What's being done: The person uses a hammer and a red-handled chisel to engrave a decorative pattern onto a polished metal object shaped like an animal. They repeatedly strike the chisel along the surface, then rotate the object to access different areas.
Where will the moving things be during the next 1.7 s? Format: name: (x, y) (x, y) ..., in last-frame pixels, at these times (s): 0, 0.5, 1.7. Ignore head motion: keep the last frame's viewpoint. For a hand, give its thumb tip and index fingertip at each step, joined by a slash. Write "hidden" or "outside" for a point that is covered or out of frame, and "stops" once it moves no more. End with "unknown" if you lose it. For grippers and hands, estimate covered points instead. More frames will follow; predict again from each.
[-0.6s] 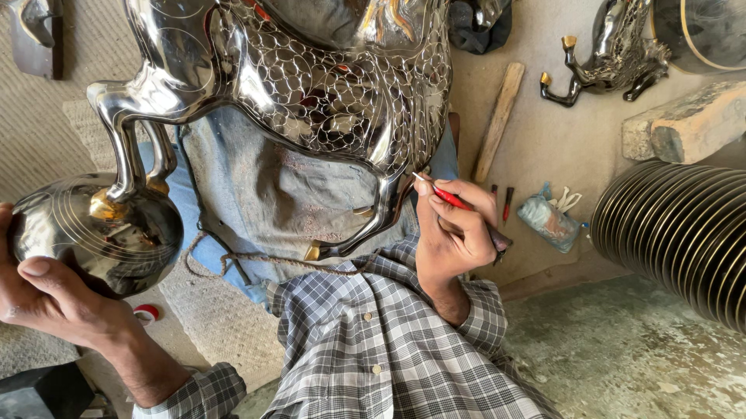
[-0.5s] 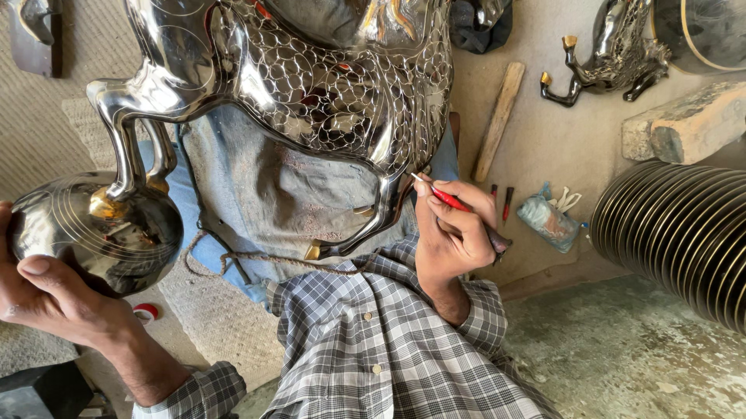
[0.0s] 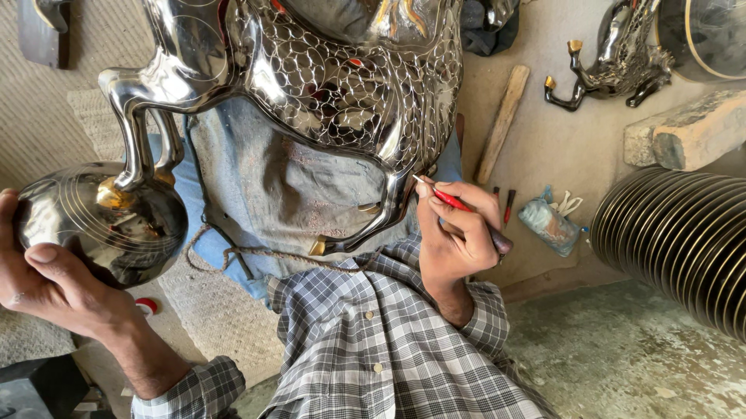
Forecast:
red-handled chisel: (457, 205) (457, 206) (455, 221)
right hand: (418, 187)/(434, 201) (416, 191)/(431, 205) (410, 216)/(426, 222)

